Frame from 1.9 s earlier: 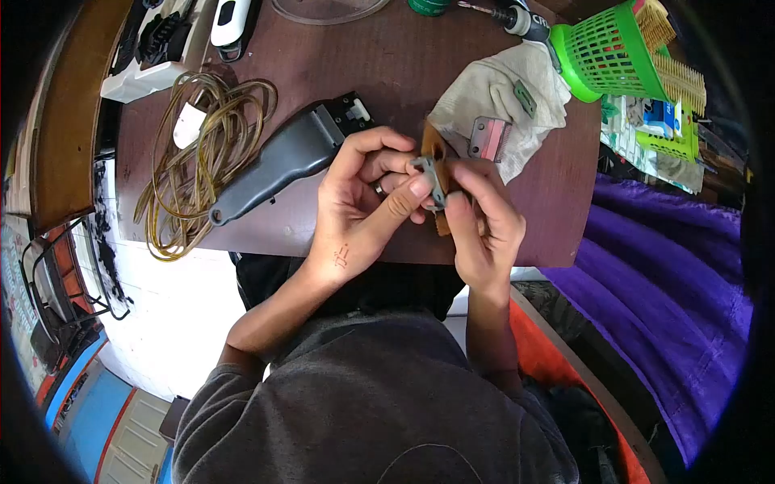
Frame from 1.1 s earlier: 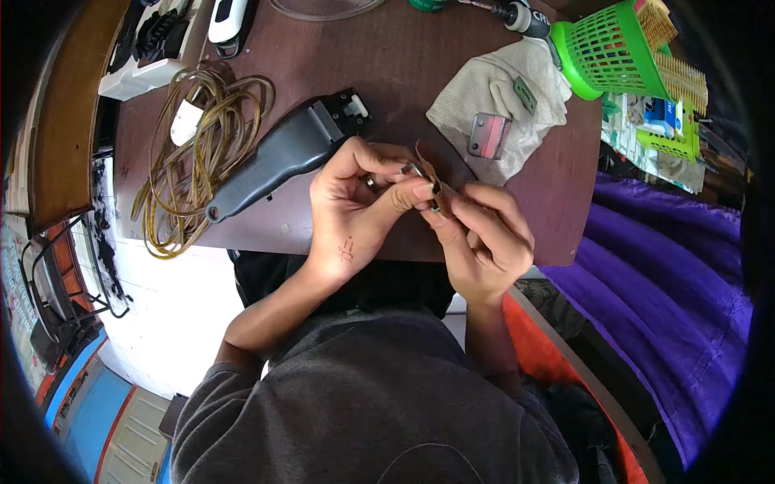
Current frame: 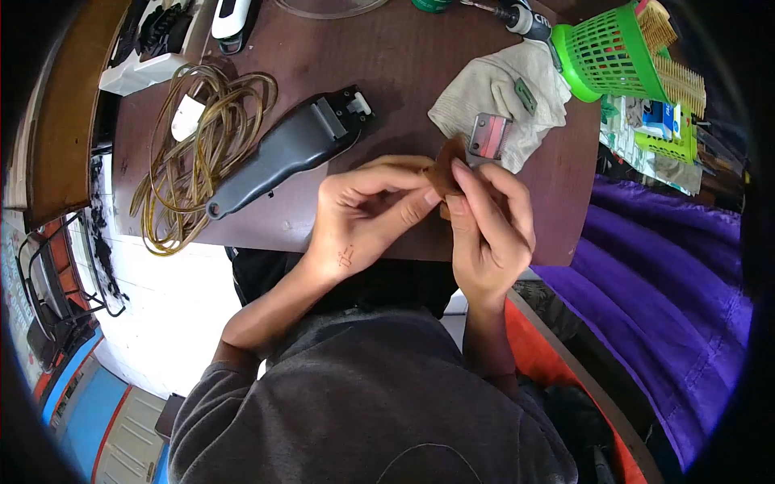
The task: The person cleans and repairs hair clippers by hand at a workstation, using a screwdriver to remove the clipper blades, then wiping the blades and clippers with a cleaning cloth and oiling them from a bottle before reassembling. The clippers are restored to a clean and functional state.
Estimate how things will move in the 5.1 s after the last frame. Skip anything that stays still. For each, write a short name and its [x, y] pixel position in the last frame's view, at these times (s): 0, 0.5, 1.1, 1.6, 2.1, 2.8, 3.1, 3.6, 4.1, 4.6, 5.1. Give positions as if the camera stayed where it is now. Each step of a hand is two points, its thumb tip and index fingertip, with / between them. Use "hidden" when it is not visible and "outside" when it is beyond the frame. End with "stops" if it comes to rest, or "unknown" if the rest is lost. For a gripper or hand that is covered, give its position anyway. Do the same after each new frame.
black corded hair clipper: [288, 146] [288, 146] [288, 146] [288, 146] [288, 146] [288, 146] [288, 146] [296, 136] [307, 134] stops
brown sandpaper piece: [447, 168] [448, 194] [455, 143] [477, 171] stops
small metal blade bracket: hidden [443, 205] [401, 152] [338, 131] [333, 126] [327, 123] [336, 117] [349, 112] stops
left hand: [425, 195]/[435, 175] [429, 197]/[434, 185] [375, 188]/[365, 126] [327, 128]/[328, 97] [323, 114]/[328, 86] [311, 115]/[314, 86] [322, 113]/[316, 81] [330, 119]/[323, 90] [354, 150]/[334, 80] [354, 150]/[333, 84] [359, 154]/[337, 86]
right hand: [447, 193]/[456, 166] [460, 192]/[461, 180] [466, 164]/[485, 124] [346, 170]/[363, 131] [336, 164]/[347, 135] [323, 157]/[348, 134] [352, 129]/[383, 102] [353, 139]/[364, 102] [358, 135]/[364, 105] stops

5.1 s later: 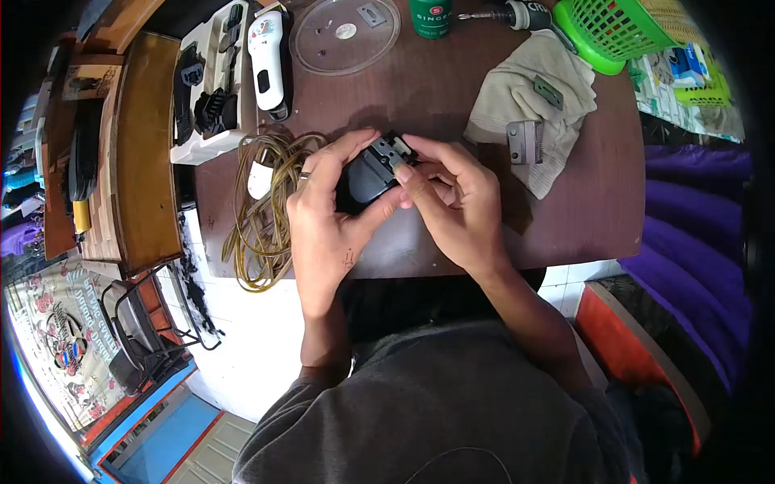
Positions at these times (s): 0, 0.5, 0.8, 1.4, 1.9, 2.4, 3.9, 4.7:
black corded hair clipper: [363, 180] [362, 179] [362, 178] [362, 178] [363, 179] [363, 179] [376, 190] [377, 198]
small metal blade bracket: [387, 155] [386, 155] [387, 153] [387, 153] [389, 153] [388, 153] [405, 178] [410, 190]
large metal comb blade: [524, 142] [524, 142] [524, 142] [524, 142] [524, 142] [524, 142] [522, 142] [537, 154]
right hand: [400, 173]/[404, 143] [399, 172]/[404, 142] [400, 172]/[404, 139] [403, 172]/[403, 139] [407, 172]/[402, 139] [408, 172]/[403, 137] [531, 165]/[528, 110] [538, 175]/[542, 128]

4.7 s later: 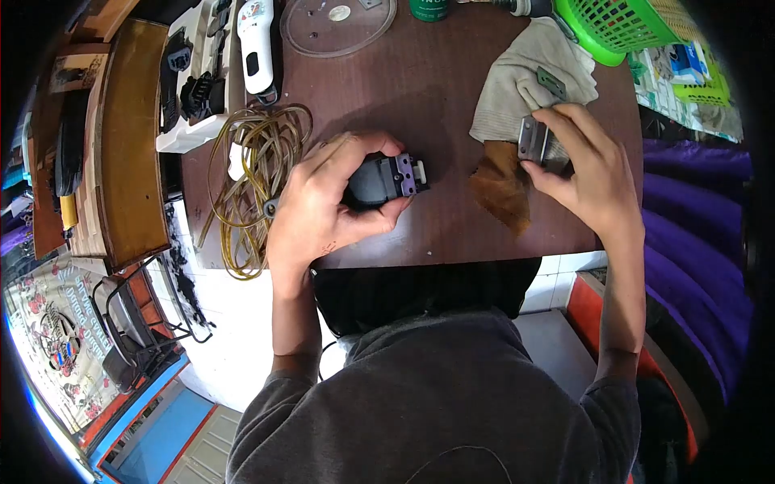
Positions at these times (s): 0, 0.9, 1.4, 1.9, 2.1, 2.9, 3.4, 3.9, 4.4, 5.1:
large metal comb blade: [536, 140] [414, 173] [476, 139] [488, 134] [493, 133] [513, 126] [551, 83] [552, 77] [553, 70] [553, 70]
small metal cutter blade: [551, 83] [551, 83] [551, 83] [551, 83] [551, 83] [551, 83] [551, 83] [551, 83] [503, 113] [421, 169]
left hand: [397, 198]/[389, 152] [404, 205]/[390, 148] [414, 203]/[399, 145] [415, 201]/[400, 146] [416, 201]/[398, 144] [419, 209]/[400, 148] [415, 198]/[402, 148] [415, 196]/[400, 148] [414, 195]/[397, 148] [418, 203]/[402, 148]
right hand: [537, 162]/[542, 114] [427, 200]/[413, 139] [473, 146]/[457, 116] [458, 177]/[441, 98] [440, 208]/[419, 128] [505, 162]/[515, 95] [557, 97]/[554, 67] [560, 111]/[543, 74] [559, 108]/[535, 66] [430, 194]/[426, 151]

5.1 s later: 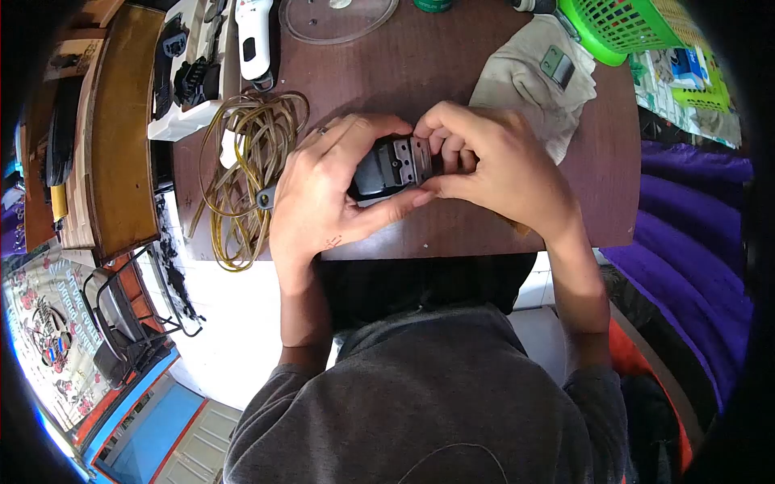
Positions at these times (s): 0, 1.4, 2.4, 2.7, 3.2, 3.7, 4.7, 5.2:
large metal comb blade: [557, 65] [557, 65] [557, 65] [559, 65] [570, 88] [434, 150] [416, 168] [414, 164]
left hand: [416, 193]/[401, 136] [390, 195]/[408, 163] [404, 207]/[410, 153] [425, 209]/[407, 125] [418, 198]/[396, 129] [421, 198]/[399, 130] [423, 204]/[401, 134] [423, 201]/[404, 136]
right hand: [429, 185]/[426, 140] [424, 189]/[428, 144] [549, 99]/[556, 59] [557, 91]/[575, 53] [566, 114]/[588, 72] [450, 175]/[453, 111] [439, 193]/[428, 131] [444, 188]/[430, 130]

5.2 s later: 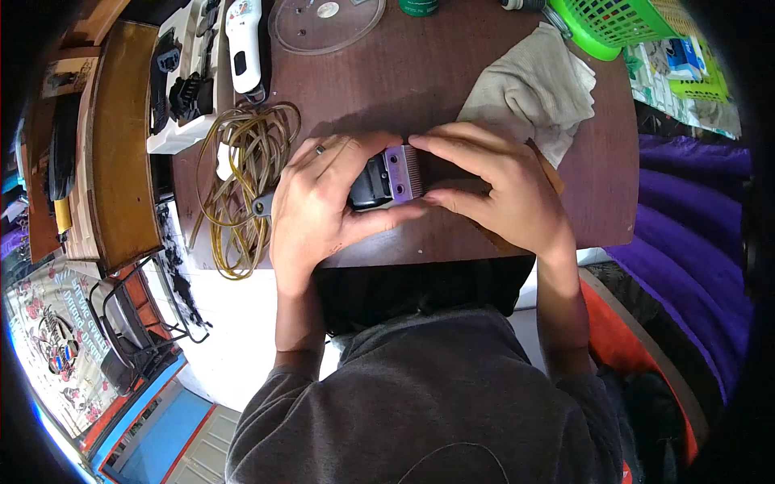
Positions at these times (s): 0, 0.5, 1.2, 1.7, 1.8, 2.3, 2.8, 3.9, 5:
stubby gray and black screwdriver: [513, 4] [513, 4] [513, 4] [513, 4] [513, 4] [513, 4] [532, 3] outside [495, 149]
right hand: [434, 195]/[418, 138] [436, 195]/[415, 135] [437, 189]/[420, 133] [436, 186]/[420, 133] [433, 189]/[419, 135] [529, 54]/[519, 15] [531, 22]/outside [326, 9]/outside [479, 161]/[488, 114]

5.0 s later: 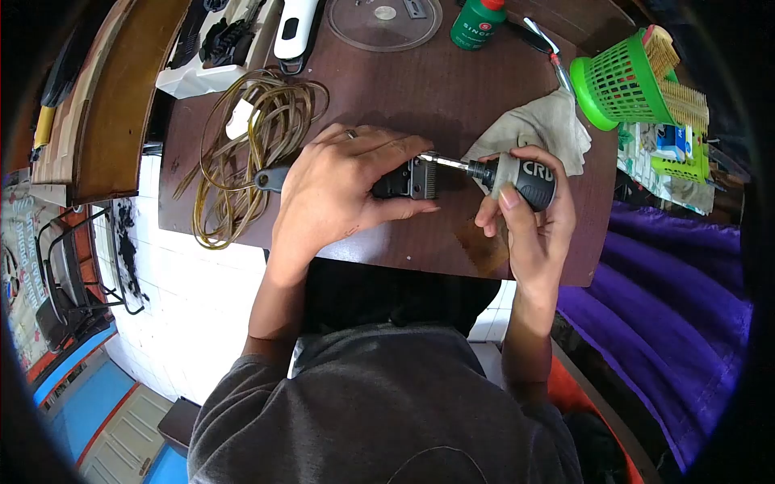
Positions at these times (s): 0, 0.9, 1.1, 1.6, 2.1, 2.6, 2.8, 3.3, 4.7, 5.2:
stubby gray and black screwdriver: [513, 179] [510, 199] [505, 180] [492, 149] [481, 148] [484, 142] [489, 161] [487, 150] [490, 142] [493, 149]
right hand: [500, 185]/[514, 150] [478, 209]/[512, 164] [481, 191]/[512, 141] [512, 158]/[511, 86] [519, 180]/[508, 106] [518, 168]/[513, 106] [516, 181]/[529, 129] [505, 191]/[531, 122] [477, 164]/[510, 89] [462, 156]/[510, 111]

